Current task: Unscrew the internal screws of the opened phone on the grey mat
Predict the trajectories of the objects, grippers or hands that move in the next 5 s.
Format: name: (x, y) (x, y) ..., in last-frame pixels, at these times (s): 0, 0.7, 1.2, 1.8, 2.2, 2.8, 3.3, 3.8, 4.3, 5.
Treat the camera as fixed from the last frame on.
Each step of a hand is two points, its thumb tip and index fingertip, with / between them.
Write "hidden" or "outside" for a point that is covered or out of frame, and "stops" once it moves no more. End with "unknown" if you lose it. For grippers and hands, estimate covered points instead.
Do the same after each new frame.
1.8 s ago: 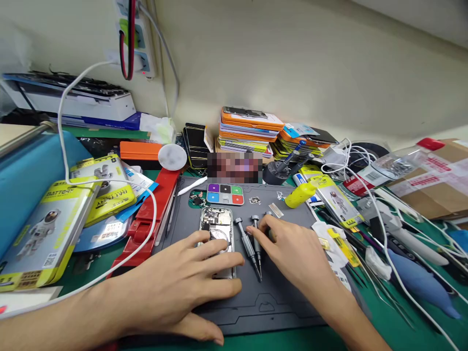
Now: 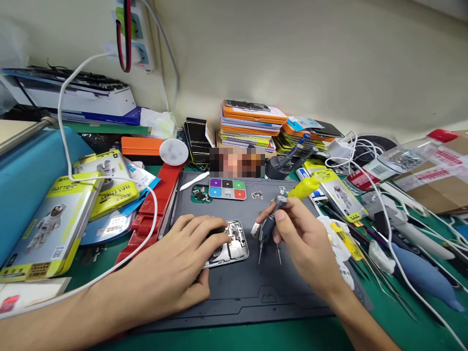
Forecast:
grey precision screwdriver: (270, 223) (273, 221) (257, 243) (243, 244) (240, 248) (251, 253) (261, 241) (258, 237) (246, 245) (258, 239)
left hand: (200, 259)/(229, 242) (210, 260)/(230, 254) (212, 261)/(226, 250) (208, 263)/(231, 253) (217, 257)/(225, 252) (216, 254)/(219, 258) (221, 273)/(224, 278) (216, 274)/(214, 286) (217, 273)/(211, 287) (217, 257)/(220, 261)
right hand: (275, 206)/(266, 214) (282, 221)/(285, 195) (258, 248)/(259, 222) (237, 252)/(239, 229) (249, 259)/(238, 231) (246, 260)/(257, 233) (253, 246)/(258, 219) (254, 243)/(258, 216) (243, 248)/(239, 233) (254, 247)/(258, 218)

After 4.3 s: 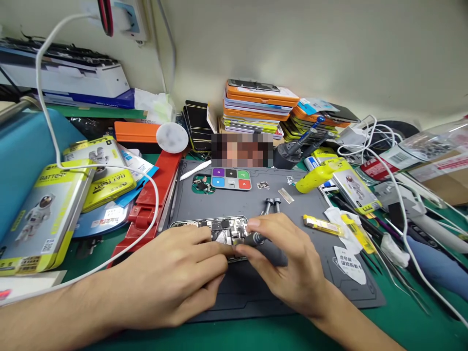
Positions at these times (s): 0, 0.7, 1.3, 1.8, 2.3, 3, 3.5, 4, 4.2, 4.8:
grey precision screwdriver: (254, 239) (267, 233) (277, 228) (259, 226) (253, 226) (250, 229) (247, 233) stops
left hand: (221, 269)/(215, 283) (222, 252)/(224, 255) (223, 258)/(224, 262) (222, 277)/(220, 283) (219, 275)/(219, 283) (215, 277)/(212, 286) (215, 277)/(211, 286) (219, 276)/(217, 283) (218, 275)/(214, 285) (221, 273)/(217, 278)
right hand: (251, 242)/(249, 228) (263, 241)/(271, 211) (271, 237)/(299, 205) (257, 233)/(271, 198) (255, 232)/(262, 200) (254, 236)/(259, 205) (250, 237)/(252, 209) (257, 244)/(253, 211) (246, 246)/(252, 212) (262, 234)/(247, 206)

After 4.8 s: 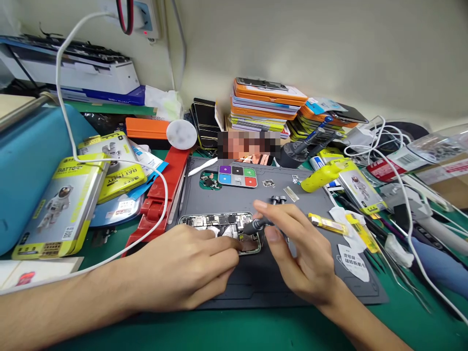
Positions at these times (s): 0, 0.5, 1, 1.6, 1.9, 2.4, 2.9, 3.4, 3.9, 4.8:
grey precision screwdriver: (254, 226) (257, 225) (252, 227) (274, 228) (282, 230) (282, 224) (281, 220) (280, 219) (277, 218) (272, 210)
left hand: (229, 265)/(225, 271) (229, 265)/(228, 272) (228, 240)/(231, 247) (232, 227)/(231, 234) (232, 230)/(231, 237) (232, 233)/(233, 240) (233, 233)/(231, 241) (233, 231)/(228, 239) (228, 228)/(227, 235) (229, 227)/(234, 233)
right hand: (270, 229)/(259, 201) (271, 226)/(262, 198) (257, 231)/(258, 204) (267, 236)/(289, 203) (270, 237)/(300, 207) (275, 231)/(301, 199) (277, 226)/(298, 195) (272, 224)/(295, 195) (271, 223)/(293, 196) (271, 211)/(284, 188)

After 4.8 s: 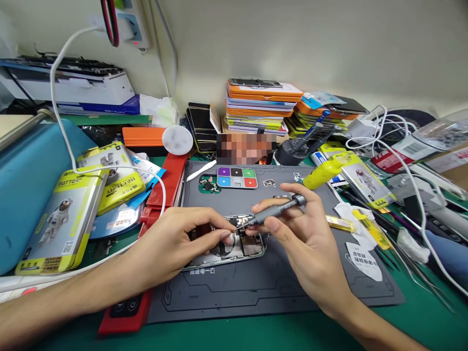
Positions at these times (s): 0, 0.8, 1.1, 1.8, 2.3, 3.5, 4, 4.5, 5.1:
grey precision screwdriver: (272, 212) (270, 215) (270, 215) (270, 216) (271, 216) (291, 207) (271, 222) (262, 230) (257, 232)
left hand: (229, 231)/(235, 237) (231, 238)/(236, 242) (229, 239)/(237, 245) (230, 241)/(237, 246) (233, 242)/(235, 250) (233, 230)/(233, 244) (225, 218)/(213, 243) (225, 223)/(205, 249) (228, 225)/(207, 250)
right hand: (271, 212)/(283, 188) (271, 215)/(281, 188) (270, 215)/(279, 189) (270, 215)/(276, 191) (268, 215)/(277, 190) (288, 209)/(309, 172) (262, 233)/(282, 200) (256, 239)/(270, 208) (273, 248)/(258, 213)

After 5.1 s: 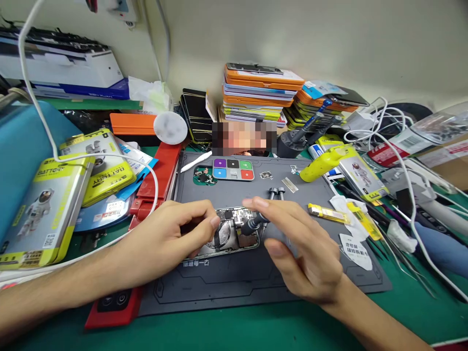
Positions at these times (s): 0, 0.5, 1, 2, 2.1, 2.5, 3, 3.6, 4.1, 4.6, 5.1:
grey precision screwdriver: (254, 223) (252, 224) (251, 226) (249, 228) (249, 229) (255, 223) (254, 223) (272, 216) (271, 213) stops
left hand: (223, 216)/(202, 242) (224, 220)/(202, 243) (223, 217)/(203, 242) (219, 204)/(200, 232) (215, 198)/(199, 227) (225, 216)/(218, 232) (227, 235)/(230, 243) (229, 237)/(234, 243) (228, 234)/(231, 240) (229, 232)/(232, 238) (228, 231)/(230, 234)
right hand: (270, 239)/(255, 203) (275, 232)/(253, 206) (276, 231)/(257, 206) (253, 239)/(247, 208) (250, 238)/(244, 211) (250, 232)/(260, 203) (249, 234)/(258, 203) (271, 222)/(293, 177) (269, 219)/(289, 180) (271, 213)/(288, 183) (274, 216)/(292, 184)

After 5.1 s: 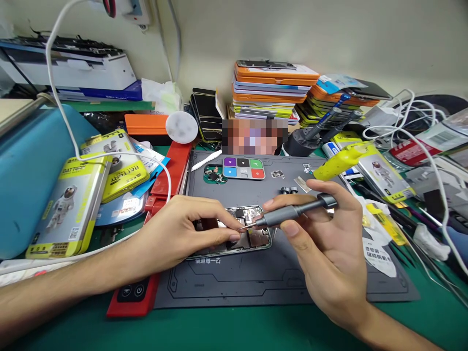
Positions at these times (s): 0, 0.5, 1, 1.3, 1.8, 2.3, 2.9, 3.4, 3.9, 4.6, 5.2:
grey precision screwdriver: (289, 212) (289, 210) (285, 209) (282, 209) (281, 211) (282, 209) (292, 213) (294, 214) (288, 217) (281, 221) (278, 226)
left hand: (241, 231)/(243, 235) (238, 230)/(249, 234) (240, 233)/(248, 236) (241, 234)/(249, 239) (243, 237)/(251, 243) (244, 240)/(253, 241) (237, 223)/(224, 253) (239, 231)/(228, 257) (236, 232)/(222, 258) (233, 223)/(207, 248) (235, 223)/(209, 248)
right hand: (290, 217)/(310, 184) (291, 217)/(312, 185) (290, 213)/(302, 181) (287, 211)/(299, 180) (289, 210)/(297, 178) (292, 209)/(297, 176) (286, 221)/(306, 184) (285, 222)/(309, 186) (282, 226)/(301, 192) (277, 232)/(288, 198) (294, 229)/(291, 199)

